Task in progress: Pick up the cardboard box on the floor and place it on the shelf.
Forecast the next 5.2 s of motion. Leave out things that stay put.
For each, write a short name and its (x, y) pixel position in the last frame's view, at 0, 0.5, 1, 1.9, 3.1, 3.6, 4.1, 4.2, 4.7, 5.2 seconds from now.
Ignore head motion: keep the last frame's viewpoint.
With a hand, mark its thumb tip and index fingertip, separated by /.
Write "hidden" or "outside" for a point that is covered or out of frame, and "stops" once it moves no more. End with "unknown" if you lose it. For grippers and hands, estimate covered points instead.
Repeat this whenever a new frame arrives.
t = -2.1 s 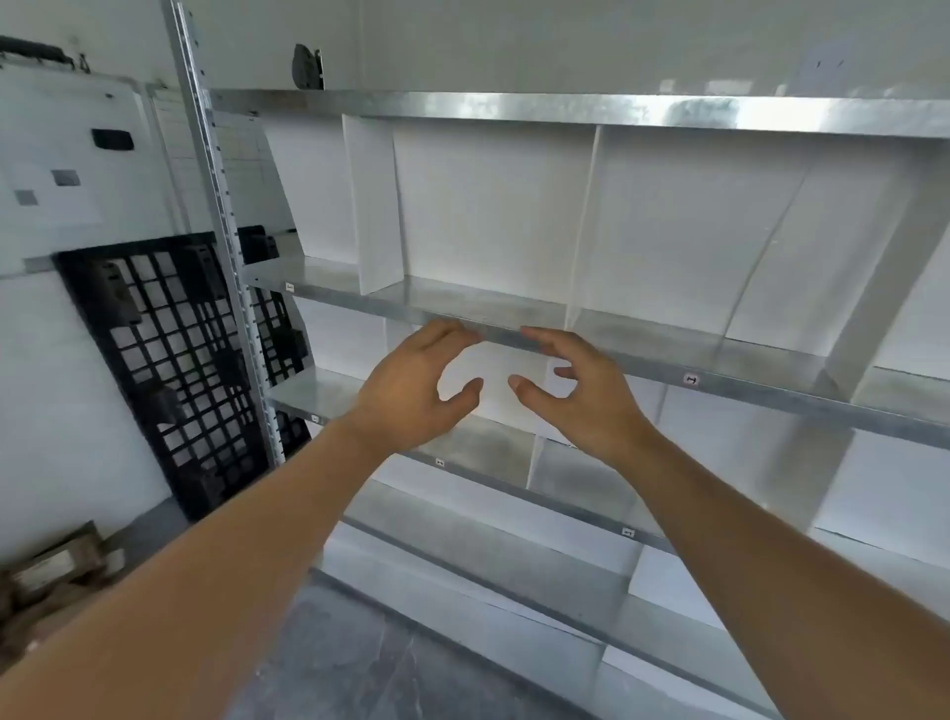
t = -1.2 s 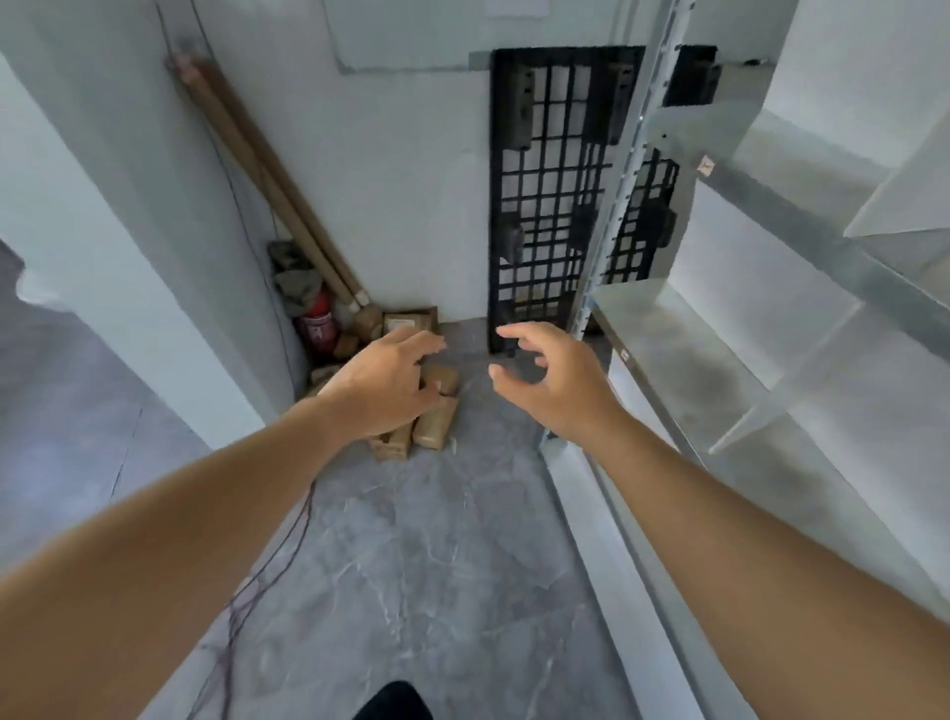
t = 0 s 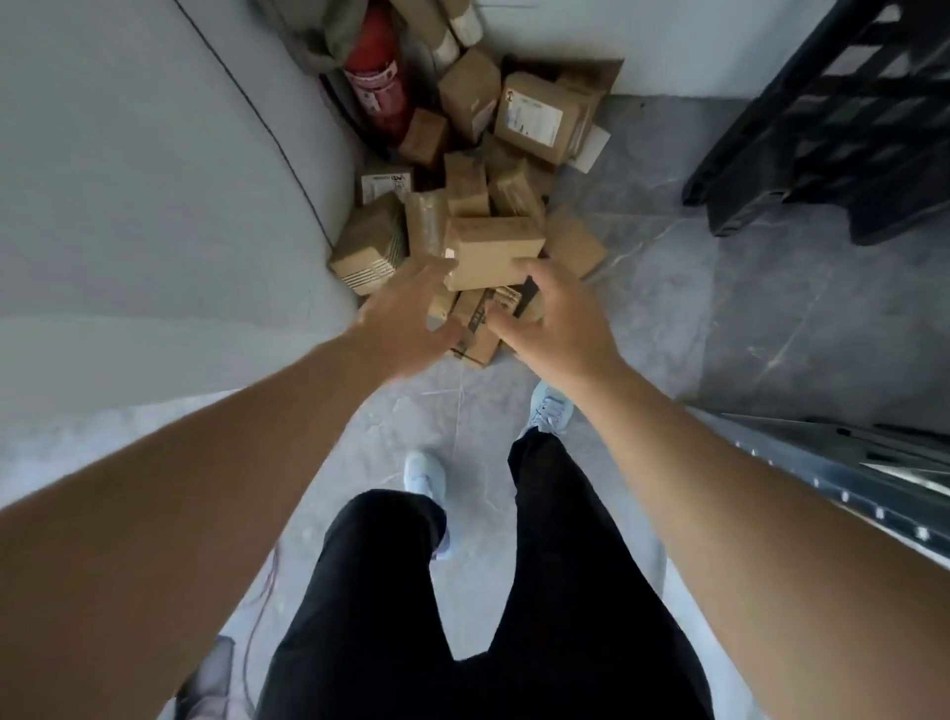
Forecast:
left hand: (459, 322)/(454, 258) (459, 249)/(460, 238) (467, 246)/(479, 243) (477, 257)/(482, 254) unknown
right hand: (489, 308)/(514, 265) (497, 237)/(506, 240) (514, 243)/(512, 256) (528, 281)/(523, 269) unknown

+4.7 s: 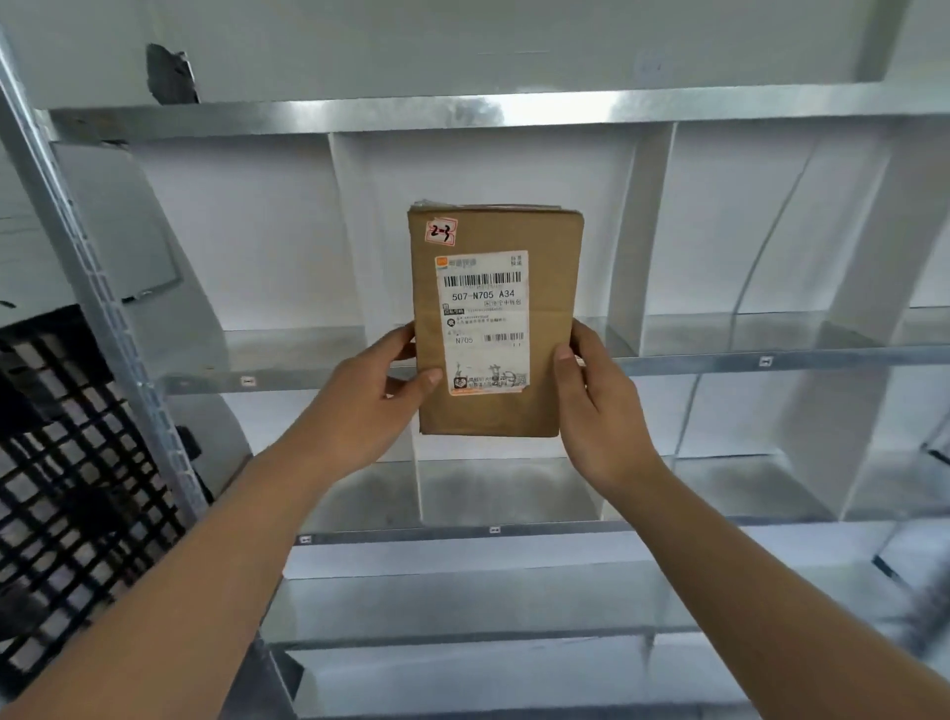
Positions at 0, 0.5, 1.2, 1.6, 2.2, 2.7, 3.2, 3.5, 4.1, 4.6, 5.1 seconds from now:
flat brown box with white label and 2-3 sticker: (493, 321) (730, 334) (878, 388) (902, 436) (838, 478) (820, 470) (802, 462) (794, 454) (788, 448) (791, 447) (796, 452)
left hand: (439, 366)/(440, 318) (684, 369)/(670, 345) (844, 424)/(810, 381) (861, 476)/(834, 436) (807, 514)/(786, 476) (792, 504)/(773, 471) (776, 496)/(757, 464) (769, 487)/(751, 458) (766, 482)/(748, 463) (765, 490)/(725, 459) (825, 503)/(804, 487)
right hand: (569, 339)/(551, 315) (805, 350)/(777, 337) (942, 404)/(912, 393) (949, 463)/(923, 434) (871, 507)/(859, 480) (853, 501)/(839, 475) (834, 490)/(818, 473) (823, 481)/(811, 461) (814, 475)/(805, 458) (821, 483)/(826, 469) (873, 496)/(845, 478)

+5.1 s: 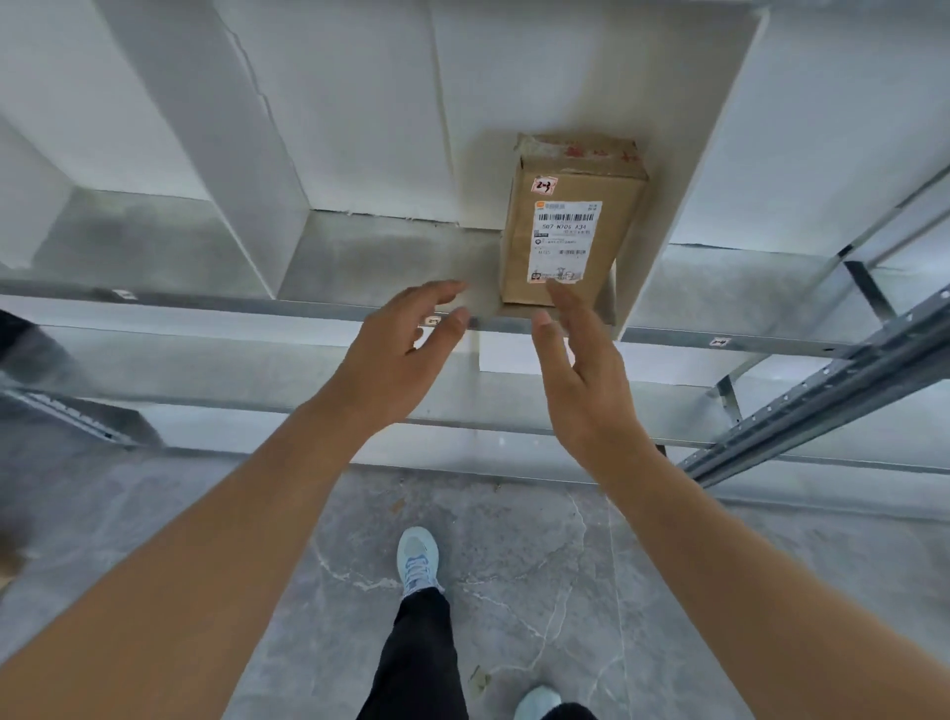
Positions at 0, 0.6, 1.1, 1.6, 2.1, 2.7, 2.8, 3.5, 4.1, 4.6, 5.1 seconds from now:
left hand: (463, 310)/(467, 278) outside outside outside outside outside outside outside outside outside outside
right hand: (541, 307)/(547, 270) outside outside outside outside outside outside outside outside outside outside

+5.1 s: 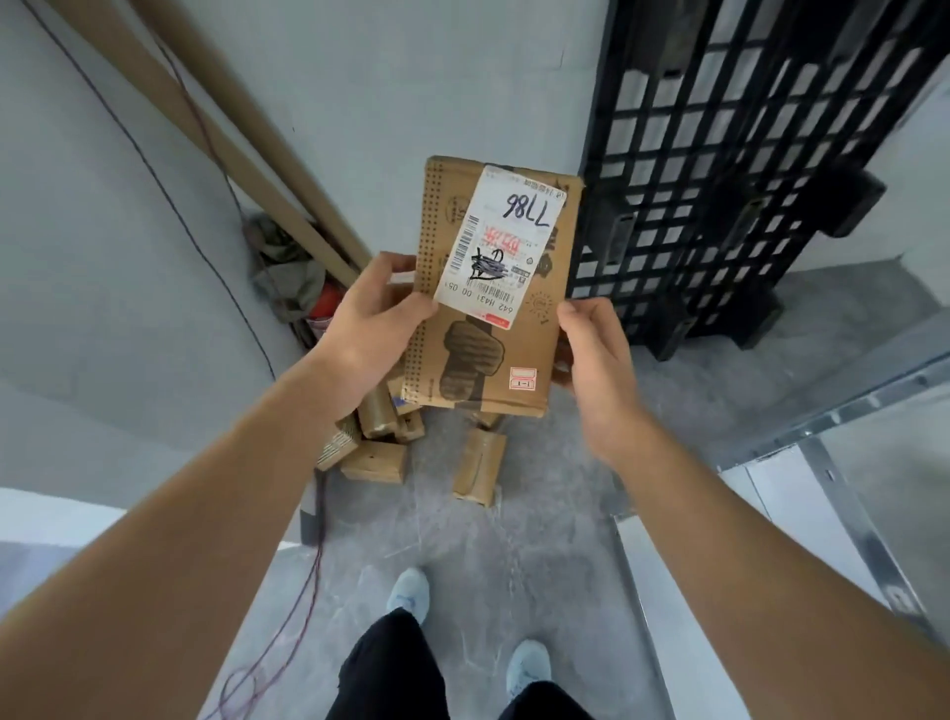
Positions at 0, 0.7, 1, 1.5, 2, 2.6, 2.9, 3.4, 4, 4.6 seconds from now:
printed cardboard box with 7786 label: (490, 288) outside hidden hidden hidden hidden hidden hidden hidden hidden
left hand: (429, 298)/(432, 277) outside unknown
right hand: (563, 310)/(560, 329) outside unknown

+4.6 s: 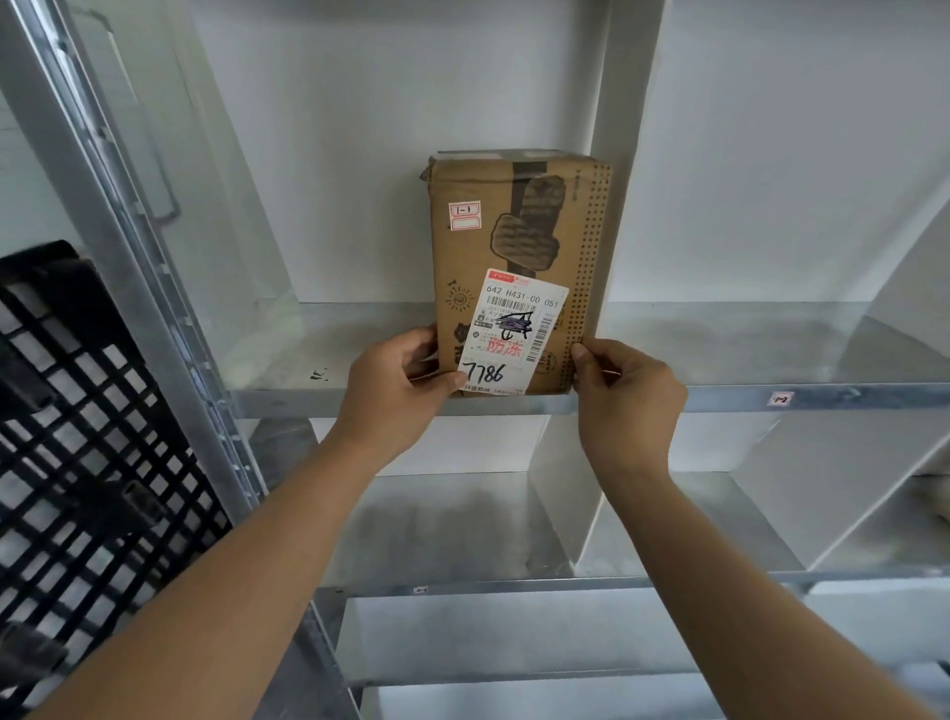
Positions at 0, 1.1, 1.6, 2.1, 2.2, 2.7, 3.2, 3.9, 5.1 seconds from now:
left hand: (459, 381)/(454, 336) (464, 362)/(456, 311) (443, 363)/(427, 327) (338, 622)/(312, 542) outside/(210, 652) outside outside outside outside
right hand: (590, 344)/(580, 334) (567, 345)/(563, 341) (536, 362)/(535, 353) (393, 625)/(379, 535) outside/(279, 622) outside outside outside outside

